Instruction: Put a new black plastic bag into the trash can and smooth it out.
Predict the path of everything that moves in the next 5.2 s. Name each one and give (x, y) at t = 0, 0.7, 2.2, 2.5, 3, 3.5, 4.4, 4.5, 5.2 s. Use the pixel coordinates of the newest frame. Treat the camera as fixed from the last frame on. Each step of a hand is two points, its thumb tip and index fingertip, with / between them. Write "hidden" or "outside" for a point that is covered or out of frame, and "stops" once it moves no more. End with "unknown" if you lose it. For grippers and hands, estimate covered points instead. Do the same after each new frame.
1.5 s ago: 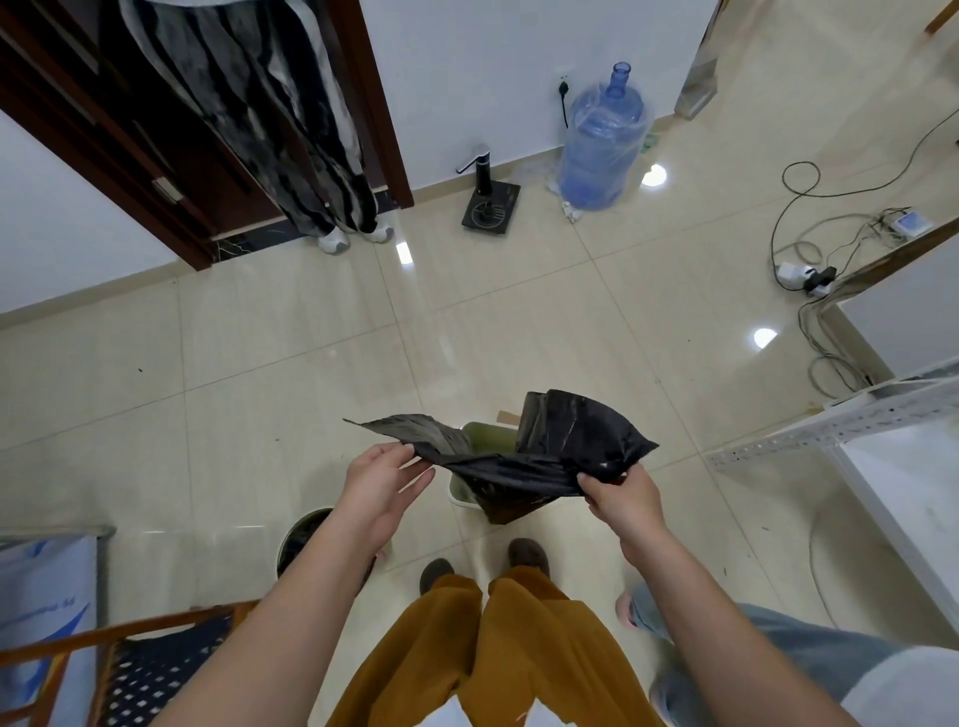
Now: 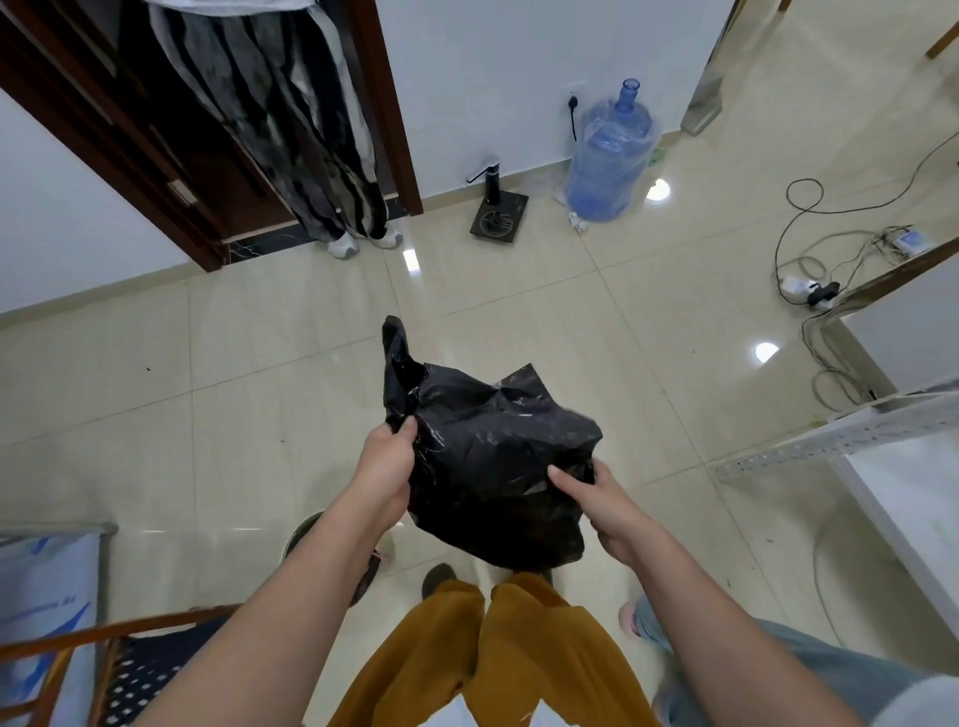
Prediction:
empty black plastic bag: (491, 462) (515, 474) (493, 408) (517, 430) (512, 494) (499, 494) (496, 473) (493, 471) (483, 462)
left hand: (412, 417)/(430, 415) (526, 477)/(518, 451) (425, 410)/(442, 404) (444, 428)/(432, 439) (499, 477)/(503, 480) (488, 464)/(488, 469) (373, 483)/(367, 467) (373, 486)/(375, 470) (389, 454)/(389, 441)
right hand: (547, 468)/(565, 459) (511, 446)/(502, 443) (499, 503)/(490, 502) (527, 484)/(524, 489) (519, 442)/(510, 442) (502, 475)/(504, 471) (600, 474)/(601, 447) (594, 471)/(588, 447) (577, 462)/(587, 432)

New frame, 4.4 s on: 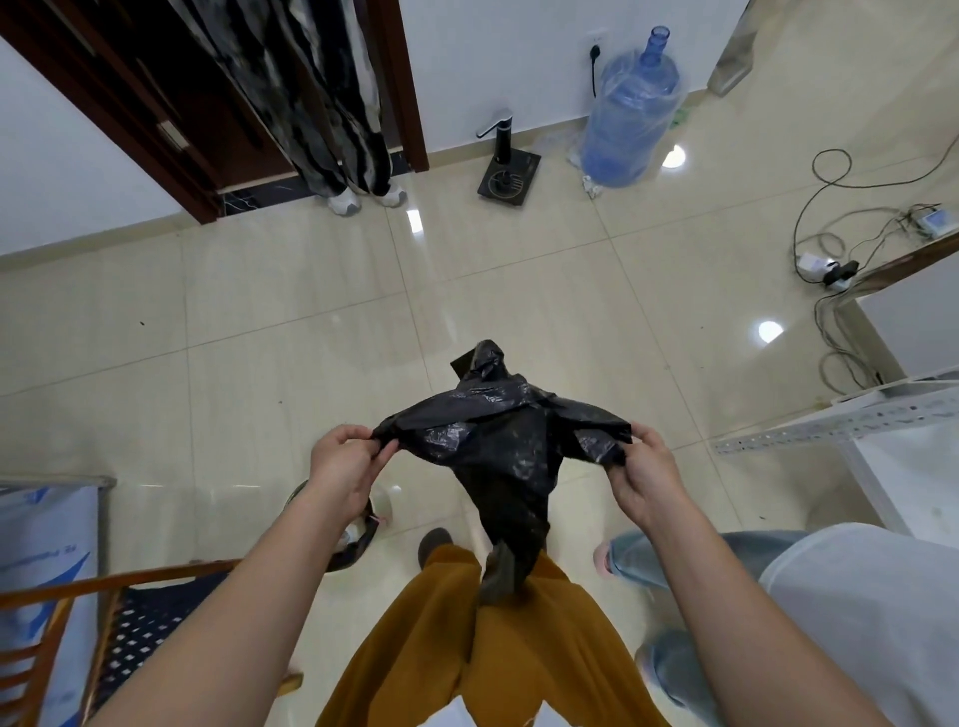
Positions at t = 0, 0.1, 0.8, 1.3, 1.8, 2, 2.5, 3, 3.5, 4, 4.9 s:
empty black plastic bag: (503, 447) (500, 444) (489, 434) (492, 478) (494, 453) (500, 452) (507, 425) (497, 414) (508, 441) (499, 405) (509, 436)
left hand: (375, 451)/(369, 435) (375, 454)/(377, 438) (391, 422)/(391, 408) (405, 465)/(405, 475) (430, 459)/(433, 450) (443, 455)/(447, 438) (447, 427)/(452, 419) (446, 424)/(447, 413) (467, 460)/(468, 456) (458, 412)/(459, 412) (469, 469)/(472, 472)
right hand: (610, 451)/(614, 424) (604, 448)/(600, 423) (587, 438)/(598, 407) (593, 483)/(579, 472) (551, 471)/(550, 455) (558, 463)/(549, 442) (558, 403)/(559, 402) (543, 394)/(544, 395) (551, 440)/(550, 439) (536, 381)/(542, 381) (573, 441)/(574, 438)

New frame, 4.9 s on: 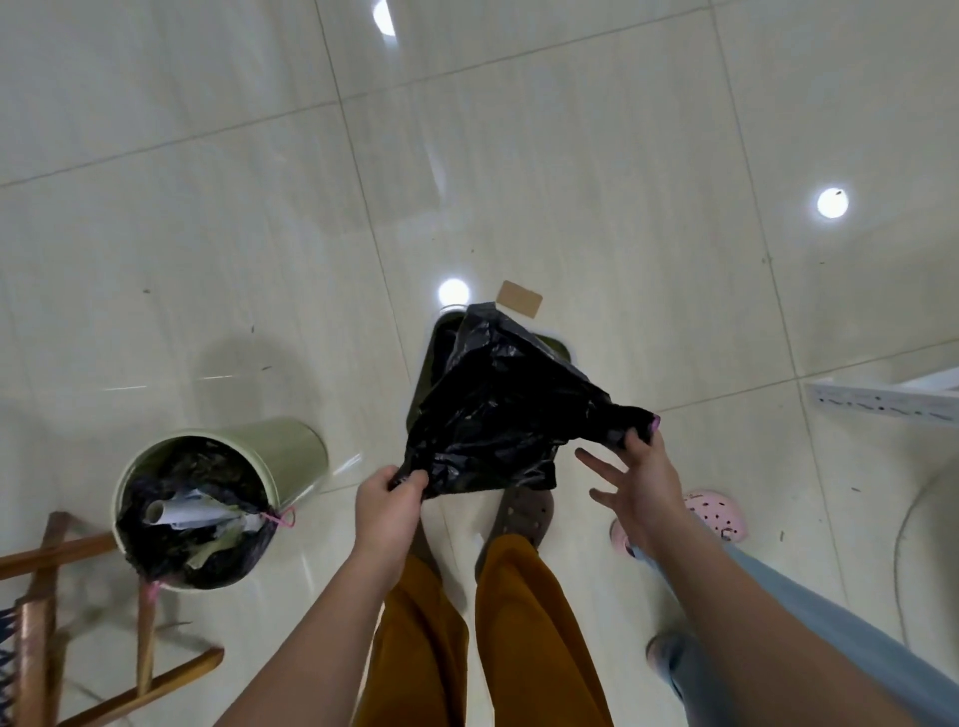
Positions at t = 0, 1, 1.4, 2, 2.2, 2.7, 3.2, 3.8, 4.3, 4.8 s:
empty black plastic bag: (503, 408) (488, 391) (482, 396) (487, 375) (489, 368) (484, 394) (488, 383) (490, 369) (490, 376) (489, 378)
square green trash can: (489, 387) (489, 387) (489, 387) (486, 387) (488, 383) (483, 407) (488, 394) (489, 379) stops
left hand: (420, 473)/(426, 481) (448, 431)/(444, 381) (425, 383)/(433, 380) (419, 326)/(439, 301) (432, 320)/(441, 291) (429, 348)/(437, 354) (409, 415)/(407, 386) (410, 424)/(408, 423) (407, 450)/(406, 446) (425, 451)/(424, 446)
right hand: (629, 426)/(628, 413) (554, 433)/(561, 399) (579, 413)/(574, 411) (558, 351)/(566, 330) (557, 330)/(561, 321) (563, 344)/(552, 375) (557, 407)/(568, 382) (569, 415)/(576, 409) (563, 442)/(569, 432) (554, 442)/(555, 452)

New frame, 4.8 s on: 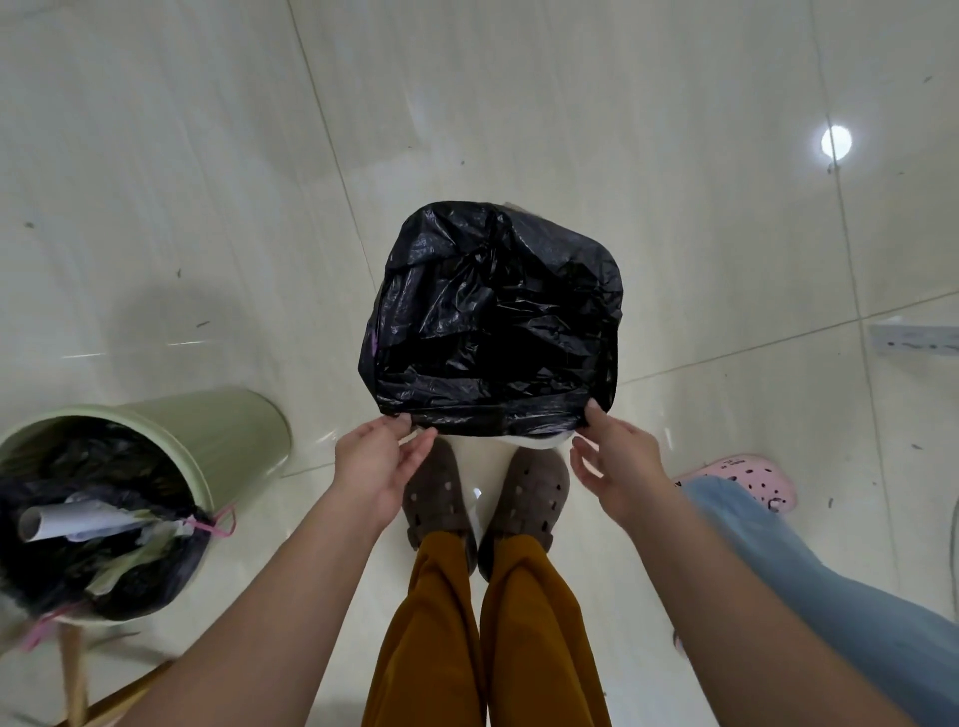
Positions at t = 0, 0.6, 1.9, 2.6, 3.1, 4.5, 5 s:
left hand: (411, 424)/(408, 417) (416, 429)/(415, 424) (375, 382)/(350, 364) (363, 351)/(373, 344) (415, 356)/(373, 345) (489, 366)/(477, 323) (463, 293)/(455, 198)
right hand: (586, 406)/(584, 418) (586, 429)/(586, 423) (594, 375)/(611, 363) (548, 365)/(581, 340) (541, 352)/(580, 337) (542, 344)/(552, 320) (532, 297)/(578, 223)

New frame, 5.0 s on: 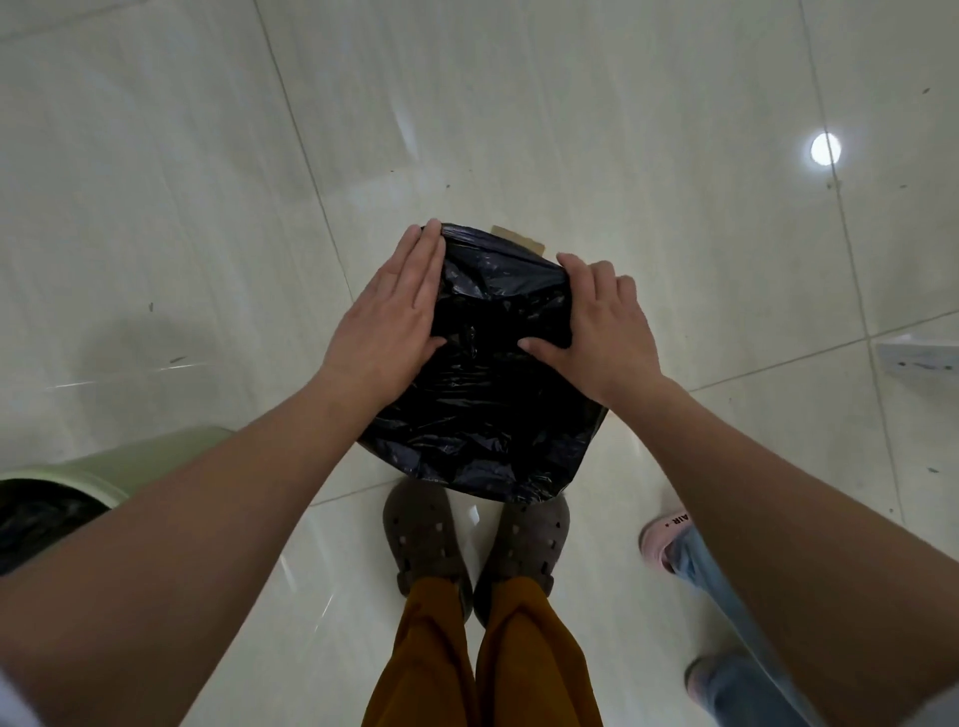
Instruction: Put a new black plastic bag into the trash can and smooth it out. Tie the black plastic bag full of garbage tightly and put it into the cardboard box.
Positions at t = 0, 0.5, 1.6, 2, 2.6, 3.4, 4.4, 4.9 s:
empty black plastic bag: (489, 364) (482, 374) (485, 370) (482, 362) (510, 354) stops
full black garbage bag with pink drawstring: (39, 517) (39, 517) (39, 517) (39, 517) (39, 517) (54, 596) outside outside
left hand: (447, 331)/(434, 233) (401, 275)/(399, 233) (458, 448)/(430, 400) (419, 424)/(403, 349) (140, 663)/(87, 603) outside/(14, 663) outside outside
right hand: (522, 335)/(569, 255) (564, 264)/(565, 310) (520, 425)/(522, 381) (503, 381)/(494, 313) (327, 573)/(278, 480) (137, 606)/(143, 541) outside outside

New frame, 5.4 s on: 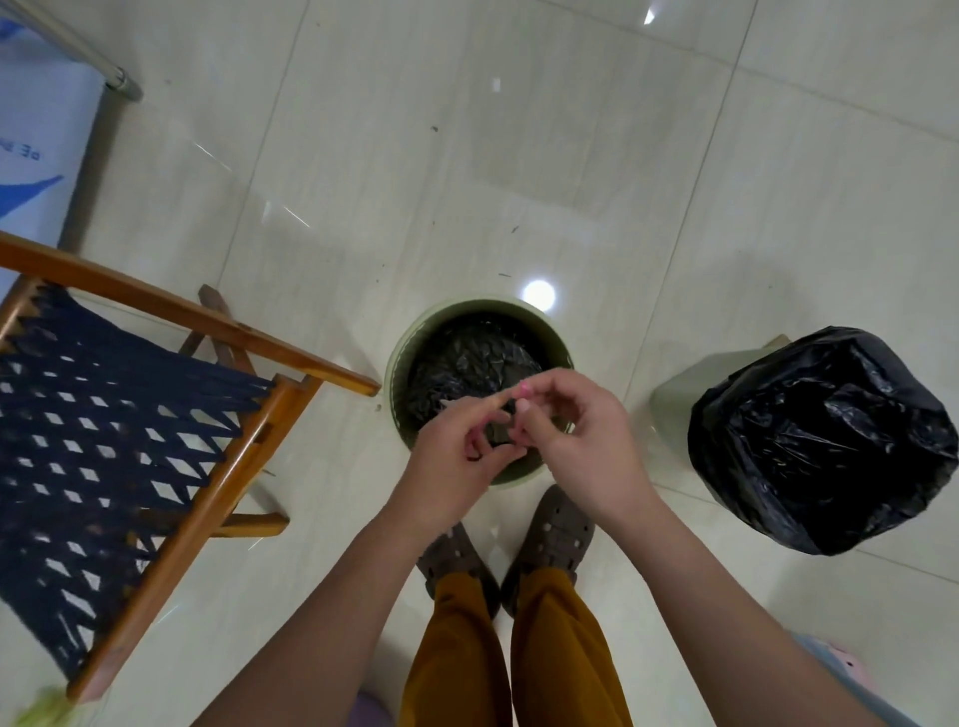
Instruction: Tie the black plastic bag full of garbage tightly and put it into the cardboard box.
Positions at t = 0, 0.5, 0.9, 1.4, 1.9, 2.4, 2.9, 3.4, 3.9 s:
left hand: (519, 441)/(524, 394) (488, 391)/(512, 410) (485, 395)/(497, 426) (471, 382)/(494, 401) (480, 446)/(481, 433) (455, 449)/(461, 440) (464, 440)/(460, 427) (437, 424)/(441, 415) (446, 401)/(455, 413)
right hand: (519, 402)/(510, 393) (501, 405)/(476, 392) (492, 414)/(476, 398) (536, 404)/(532, 408) (487, 476)/(481, 475) (472, 443)/(465, 419) (472, 424)/(480, 439) (498, 402)/(496, 403) (546, 382)/(532, 391)

